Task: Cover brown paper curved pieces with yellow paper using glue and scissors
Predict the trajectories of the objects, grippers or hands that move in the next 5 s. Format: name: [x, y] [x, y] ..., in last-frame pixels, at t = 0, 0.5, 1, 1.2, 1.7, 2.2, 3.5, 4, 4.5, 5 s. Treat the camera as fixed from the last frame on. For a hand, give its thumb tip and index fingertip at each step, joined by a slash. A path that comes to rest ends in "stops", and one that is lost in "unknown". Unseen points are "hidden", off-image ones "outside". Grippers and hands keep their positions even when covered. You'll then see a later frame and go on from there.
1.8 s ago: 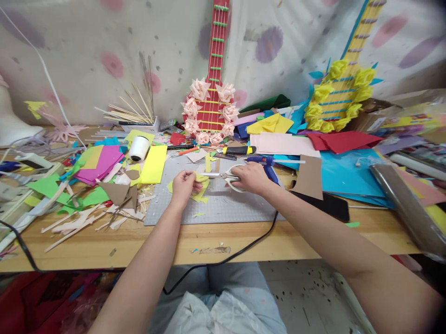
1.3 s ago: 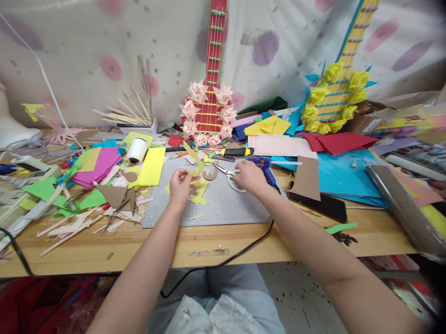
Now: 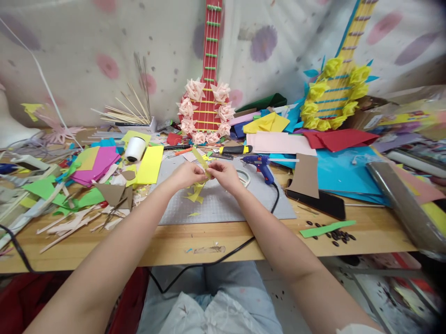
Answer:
yellow-covered hook-shaped piece: [201, 162] [206, 161] [208, 161] [209, 165] [213, 170] [213, 172] [205, 172] [205, 174] [206, 176] [207, 178]
left hand: [207, 178]/[204, 182] [208, 184]/[206, 172] [209, 174]/[196, 172] [208, 179]/[196, 173] [208, 188]/[201, 174] [207, 180]/[197, 171] [206, 178]/[196, 170] [206, 181]/[194, 174] [208, 182]/[196, 174] [210, 185]/[200, 177]
right hand: [206, 170]/[206, 170] [207, 168]/[209, 169] [206, 169]/[210, 169] [202, 175]/[210, 169] [205, 169]/[211, 171] [209, 166]/[215, 167] [210, 168]/[211, 166] [204, 174]/[206, 171] [213, 164]/[215, 167] [214, 164]/[220, 165]

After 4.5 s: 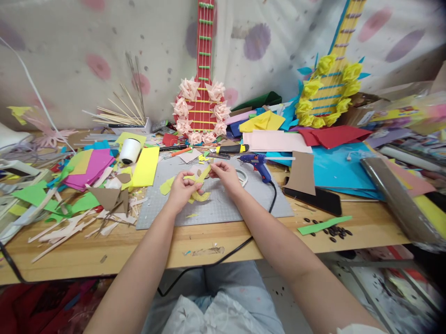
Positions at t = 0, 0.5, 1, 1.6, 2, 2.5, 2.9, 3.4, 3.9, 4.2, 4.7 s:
blue hot glue gun: [256, 162] [256, 162] [256, 162] [256, 162] [256, 162] [256, 162] [258, 161] [215, 159] [213, 162] [212, 163] [225, 165]
yellow-covered hook-shaped piece: [203, 176] [204, 179] [203, 178] [190, 168] [187, 168] [182, 167] [182, 169] [182, 168] [182, 168] [183, 169] [176, 166]
left hand: [204, 183]/[193, 175] [207, 186]/[197, 178] [205, 181]/[197, 175] [194, 174]/[186, 169] [201, 180]/[190, 173] [196, 177]/[186, 175] [197, 176]/[186, 175] [197, 176]/[186, 175] [196, 176]/[187, 176] [197, 176]/[186, 176] [191, 174]/[181, 173]
right hand: [210, 164]/[212, 168] [210, 164]/[216, 165] [207, 168]/[214, 164] [200, 178]/[205, 172] [203, 171]/[207, 169] [255, 180]/[268, 184] [252, 165]/[257, 166] [206, 167]/[206, 164] [201, 169]/[202, 165] [201, 171]/[202, 166] [218, 172]/[220, 179]

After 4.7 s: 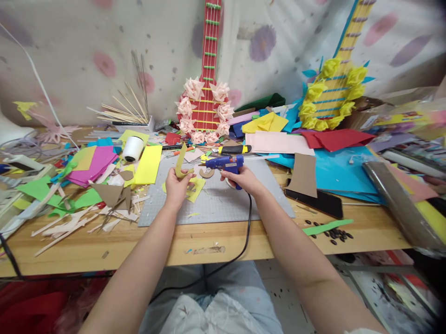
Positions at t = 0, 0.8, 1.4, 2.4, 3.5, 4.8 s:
blue hot glue gun: [229, 164] [227, 166] [227, 166] [228, 167] [262, 155] [262, 162]
yellow-covered hook-shaped piece: [179, 164] [182, 165] [182, 165] [183, 165] [179, 163] [190, 166]
left hand: [194, 173]/[184, 171] [195, 174]/[185, 172] [195, 174]/[185, 173] [195, 174]/[186, 172] [196, 174]/[185, 173] [203, 178]/[196, 176]
right hand: [221, 172]/[223, 179] [220, 172]/[224, 182] [220, 172]/[226, 183] [221, 173]/[227, 183] [252, 158]/[252, 165] [201, 173]/[206, 165]

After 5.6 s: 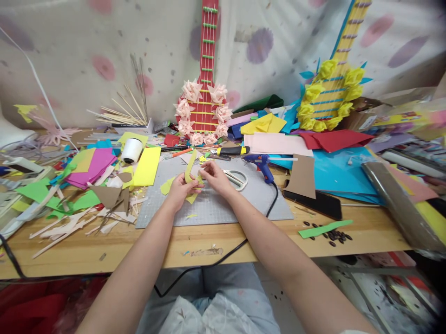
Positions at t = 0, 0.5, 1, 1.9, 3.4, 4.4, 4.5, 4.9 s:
yellow-covered hook-shaped piece: [189, 169] [182, 167] [156, 136] [193, 161] [175, 170] stops
yellow paper scraps: [192, 197] [192, 197] [192, 197] [192, 197] [179, 185] [119, 176] [110, 180] [113, 182]
left hand: [200, 182]/[193, 179] [187, 169]/[187, 175] [154, 145]/[160, 153] [187, 167]/[187, 167] [189, 194]/[189, 185] [121, 174]/[118, 158] [110, 176]/[108, 158] [108, 172]/[104, 176]
right hand: [200, 170]/[202, 169] [216, 162]/[218, 161] [215, 166]/[213, 165] [212, 171]/[208, 172] [203, 183]/[205, 175] [211, 177]/[213, 176] [209, 177]/[211, 173] [190, 192]/[193, 182]

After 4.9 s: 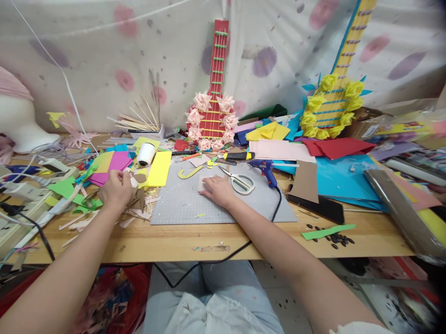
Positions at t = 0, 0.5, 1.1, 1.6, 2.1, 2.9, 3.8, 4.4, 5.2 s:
white-handled scissors: [238, 181] [238, 181] [238, 181] [238, 181] [238, 181] [238, 181] [231, 174] [246, 184] [246, 184]
brown curved paper piece: [219, 177] [219, 177] [219, 177] [219, 177] [219, 177] [219, 177] [219, 177] [218, 177] [196, 179]
small yellow paper rectangle: hidden [156, 170] [150, 173] [176, 165] [201, 184] [200, 183] [195, 188] [199, 187] [199, 184]
yellow paper scraps: [137, 181] [140, 185] [145, 189] stops
small pale pink card: [202, 185] [208, 157] [210, 160] stops
left hand: [128, 173]/[123, 176] [136, 177]/[133, 168] [140, 171]/[135, 173] [163, 165]/[160, 166] [161, 178]/[160, 178] [194, 176]/[193, 179] [193, 180]/[182, 172] [190, 172]/[184, 169] [194, 178]/[185, 166]
right hand: [200, 193]/[202, 184] [216, 150]/[216, 153] [223, 168]/[225, 175] [217, 171]/[219, 169] [209, 179]/[211, 176] [207, 182]/[208, 182] [229, 176]/[230, 171] [216, 181]/[218, 175] [207, 179]/[207, 182]

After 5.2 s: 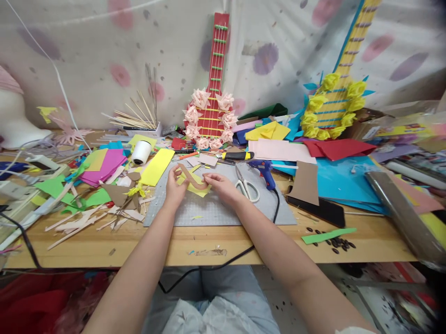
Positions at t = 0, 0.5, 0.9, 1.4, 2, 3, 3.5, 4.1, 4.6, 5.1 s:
brown curved paper piece: [191, 179] [193, 180] [192, 184] [192, 185] [192, 185] [192, 185] [191, 186] [191, 184] [196, 183] [206, 186]
small yellow paper rectangle: [196, 185] [195, 181] [194, 180] [193, 180] [193, 180] [193, 180] [192, 180] [192, 179] [196, 176] [202, 177]
left hand: [190, 178]/[181, 165] [186, 174]/[188, 170] [185, 178]/[188, 173] [190, 179]/[190, 174] [189, 180]/[188, 174] [189, 180]/[188, 174] [190, 180]/[188, 174] [189, 179]/[187, 173] [188, 179]/[183, 171] [209, 191]/[209, 187]
right hand: [204, 179]/[204, 182] [205, 182]/[205, 178] [204, 187]/[207, 175] [205, 187]/[207, 177] [204, 185]/[207, 178] [203, 185]/[208, 181] [203, 186]/[207, 183] [203, 185]/[206, 182] [206, 182]/[209, 180] [212, 181]/[215, 177]

